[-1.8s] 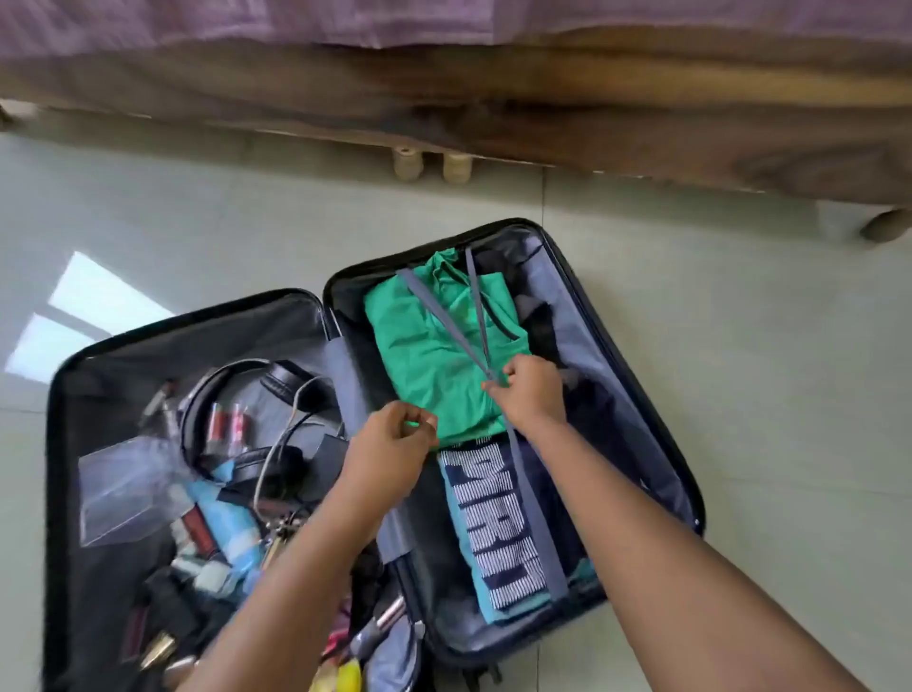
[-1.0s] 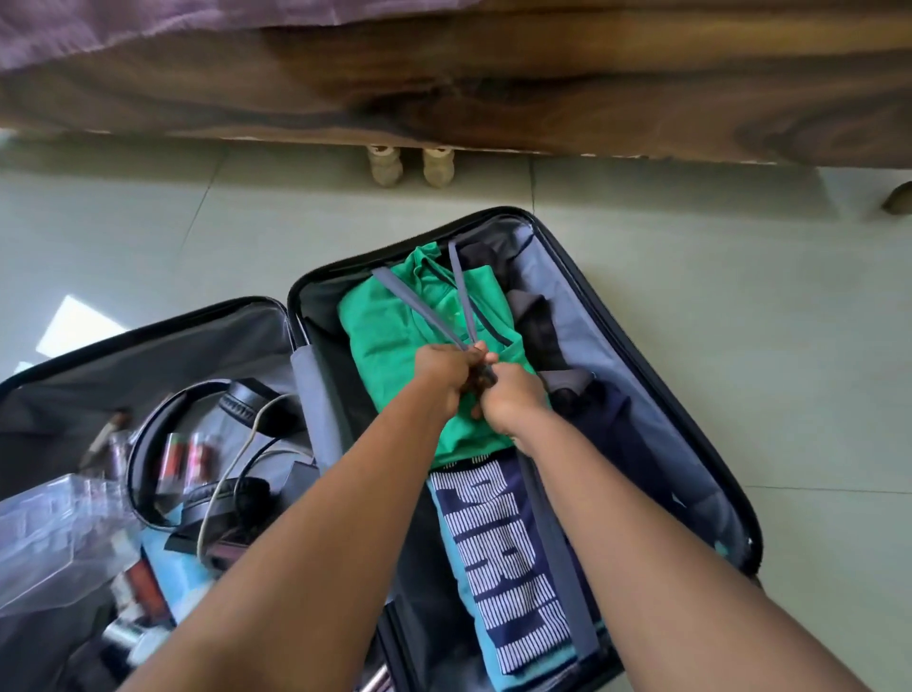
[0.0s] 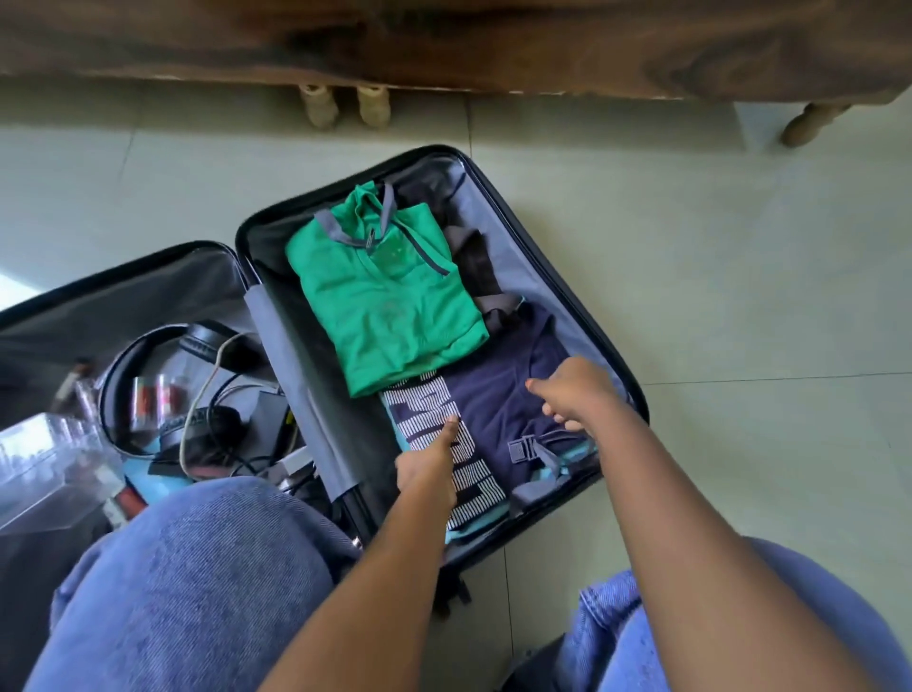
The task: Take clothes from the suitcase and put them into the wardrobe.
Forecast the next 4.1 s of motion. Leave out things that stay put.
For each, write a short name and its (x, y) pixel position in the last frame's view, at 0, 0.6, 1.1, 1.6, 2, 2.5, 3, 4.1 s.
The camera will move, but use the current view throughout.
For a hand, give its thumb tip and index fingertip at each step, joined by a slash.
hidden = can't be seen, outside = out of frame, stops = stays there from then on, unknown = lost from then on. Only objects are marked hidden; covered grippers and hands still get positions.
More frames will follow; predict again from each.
folded navy and teal shirts: (484, 421) (620, 344) hidden hidden hidden hidden hidden hidden
left hand: (464, 405)/(427, 457) (581, 321)/(553, 329) unknown
right hand: (525, 381)/(544, 397) (702, 264)/(600, 362) unknown

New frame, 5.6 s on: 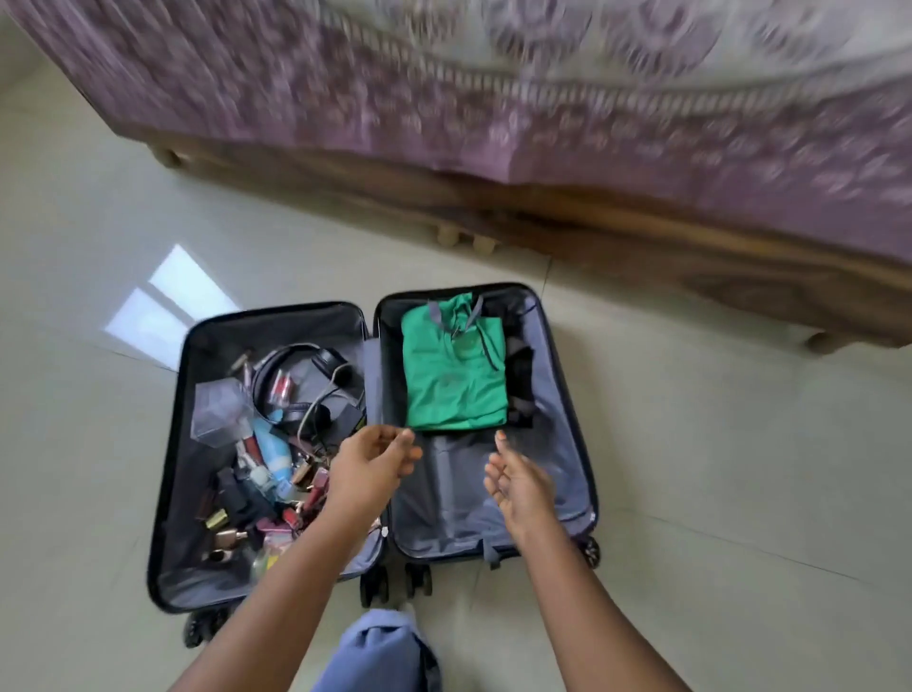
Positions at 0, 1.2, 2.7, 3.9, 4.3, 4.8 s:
folded green and black clothes: (456, 365) (474, 469) (534, 435) hidden hidden hidden
left hand: (407, 431)/(410, 443) (465, 433)/(430, 416) (483, 394)/(487, 398) unknown
right hand: (490, 436)/(494, 454) (515, 472)/(526, 469) (595, 417)/(594, 404) unknown

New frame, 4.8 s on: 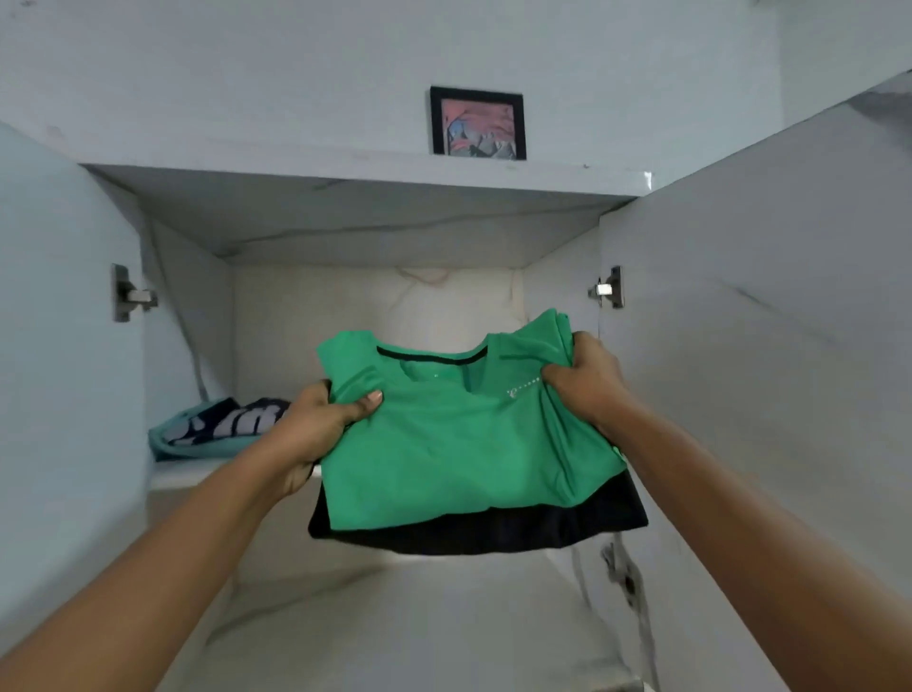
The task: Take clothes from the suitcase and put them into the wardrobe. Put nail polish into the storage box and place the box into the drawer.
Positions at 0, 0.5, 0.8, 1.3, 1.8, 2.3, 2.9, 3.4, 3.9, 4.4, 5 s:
folded green and black clothes: (467, 439) (441, 388) (440, 413) (470, 427) hidden hidden hidden hidden hidden hidden hidden
left hand: (382, 398)/(377, 393) (396, 364)/(383, 360) (377, 392)/(366, 393) outside unknown
right hand: (549, 363)/(555, 354) (490, 353)/(498, 342) (488, 382)/(499, 385) (374, 550)/(353, 568) unknown

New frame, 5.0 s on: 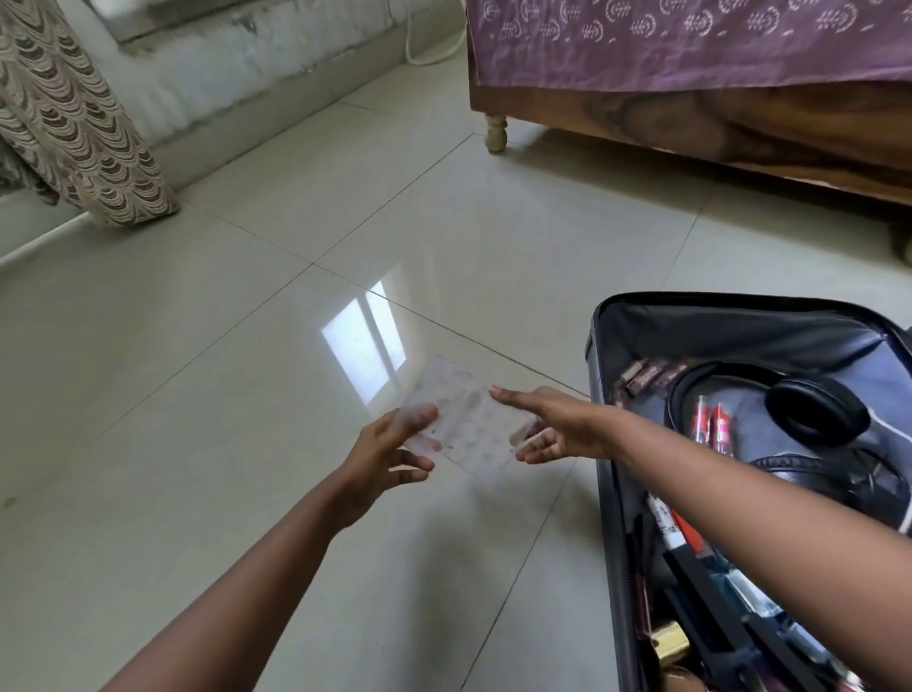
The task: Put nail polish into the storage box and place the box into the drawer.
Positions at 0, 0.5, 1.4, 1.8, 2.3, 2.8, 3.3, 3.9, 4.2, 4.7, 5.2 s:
clear plastic storage box: (465, 418) (450, 464) (450, 464) (450, 464) (450, 464) (450, 464) (450, 464) (450, 464) (432, 463) stops
small mauve cosmetic tube with clear cap: hidden hidden (639, 412) (639, 399) (639, 380) (436, 422) (367, 430) (399, 444) (398, 454) stops
small brownish-pink cosmetic tube with clear cap: (644, 378) (644, 378) (678, 362) (691, 355) (626, 376) (523, 339) (444, 407) (417, 443) (415, 451) stops
small coral cosmetic tube with clear cap: hidden hidden hidden hidden hidden (573, 347) (429, 434) (439, 410) (444, 397) (436, 434) (450, 451)
left hand: (443, 424)/(441, 412) (400, 373)/(400, 406) (620, 374)/(621, 377) (646, 404)/(650, 390) (631, 407)/(613, 400) (457, 443)/(450, 429) (394, 445)/(384, 439) (411, 457)/(398, 441) (411, 467)/(391, 426) (414, 468)/(402, 429) (419, 460)/(409, 430)
right hand: (490, 399)/(502, 414) (521, 418)/(521, 422) (634, 368)/(623, 353) (679, 345)/(696, 350) (649, 370)/(648, 367) (526, 354)/(528, 361) (426, 440)/(436, 440) (419, 451)/(430, 448) (434, 400)/(439, 398) (440, 443)/(436, 423) (481, 461)/(474, 448)

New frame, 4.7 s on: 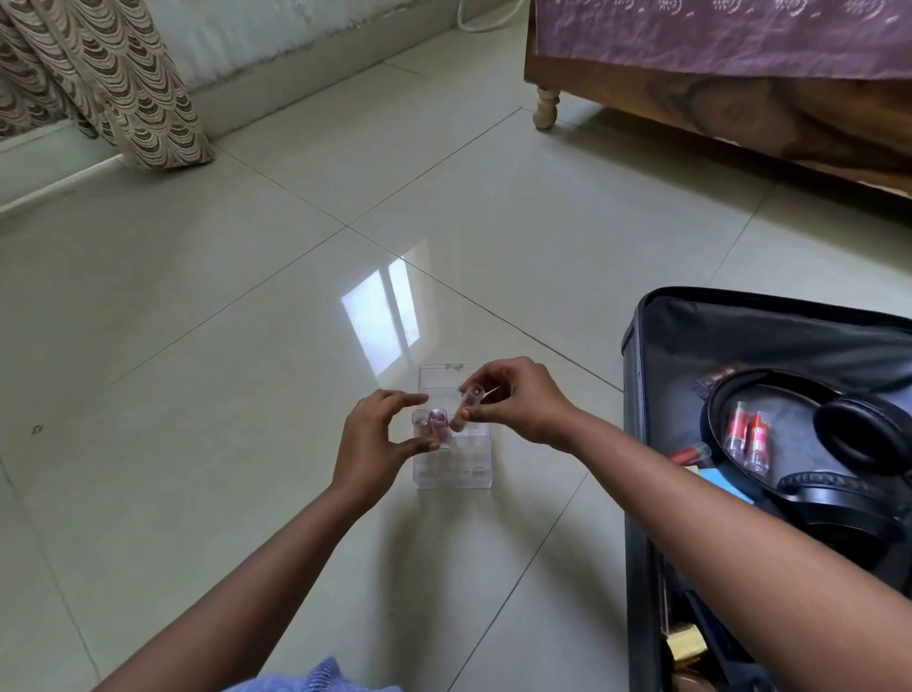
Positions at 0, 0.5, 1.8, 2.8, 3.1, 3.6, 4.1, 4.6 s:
small coral cosmetic tube with clear cap: (466, 408) (478, 427) hidden (464, 415) stops
small dusty-pink cosmetic tube with clear cap: (717, 377) (717, 377) hidden (722, 373) (707, 359) (618, 419) (447, 433) (382, 443)
red cosmetic tube with green end: (737, 431) (737, 431) hidden hidden (736, 406) (673, 407) (579, 408) (487, 411)
red cosmetic tube with green end: (758, 442) (758, 442) hidden hidden hidden hidden (620, 382) (574, 408)
left hand: (438, 441)/(430, 400) (444, 433)/(436, 401) (535, 365)/(538, 380) (689, 378)/(716, 352) (709, 363)/(689, 363) (626, 444)/(610, 429) (482, 476)/(452, 440) (407, 452)/(395, 445)
right hand: (468, 418)/(465, 397) (507, 441)/(502, 427) (642, 338)/(623, 324) (750, 404)/(747, 402) (738, 434)/(728, 428) (677, 444)/(667, 425) (570, 422)/(577, 413) (479, 412)/(482, 401)

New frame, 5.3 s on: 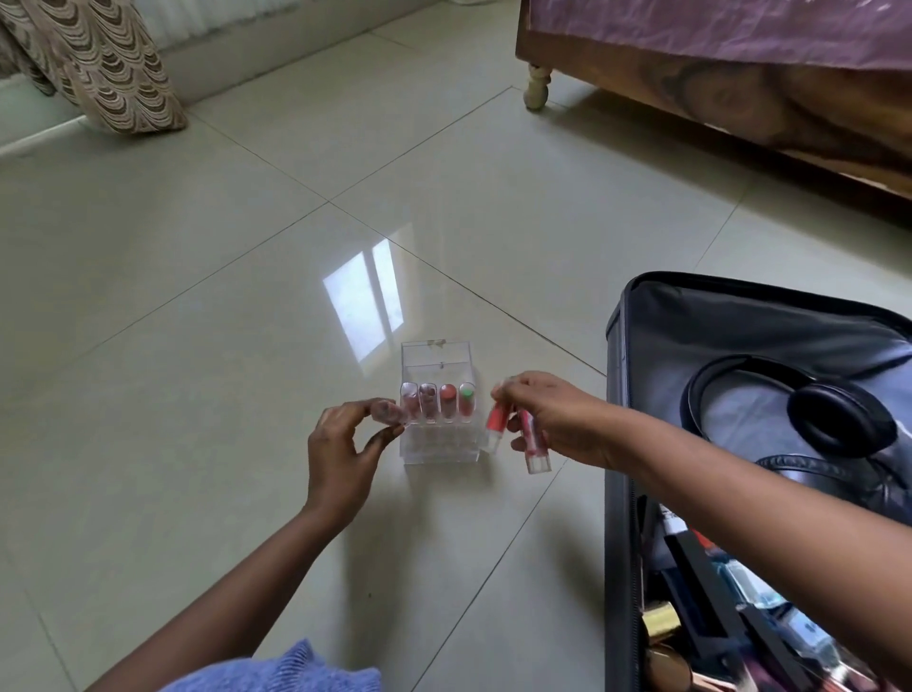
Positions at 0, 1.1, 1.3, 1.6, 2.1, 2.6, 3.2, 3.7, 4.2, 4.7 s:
clear plastic storage box: (439, 411) (439, 411) (439, 405) (440, 405) (440, 405) (439, 404) (433, 387) stops
small dusty-pink cosmetic tube with clear cap: (388, 414) (408, 411) stops
red cosmetic tube with green end: (496, 424) (426, 413) (426, 413) (426, 413) (426, 413) (426, 413) (426, 413) (426, 413) (426, 413) hidden
small red cosmetic tube with clear cap: (533, 441) (496, 407) (490, 402) (482, 412) (477, 407) (441, 405) (442, 410) (442, 410) (442, 410) hidden
whitish cosmetic tube with dark print: (666, 502) (666, 502) (666, 502) (666, 502) (666, 502) (666, 502) (666, 502) (666, 502) (656, 477) (628, 402)
left hand: (396, 429)/(394, 414) (403, 438)/(380, 400) (405, 443)/(389, 416) (412, 450)/(400, 427) (411, 448)/(400, 432) (412, 448)/(400, 435) (579, 467)/(547, 481) (672, 555)/(640, 553) (678, 592)/(642, 578) (577, 431)/(547, 453)
right hand: (491, 394)/(498, 404) (462, 376)/(470, 359) (470, 398)/(490, 360) (457, 413)/(463, 412) (462, 404)/(455, 395) (447, 407)/(443, 394) (662, 393)/(660, 383) (755, 527)/(751, 526) (651, 482)/(665, 470) (620, 411)/(628, 399)

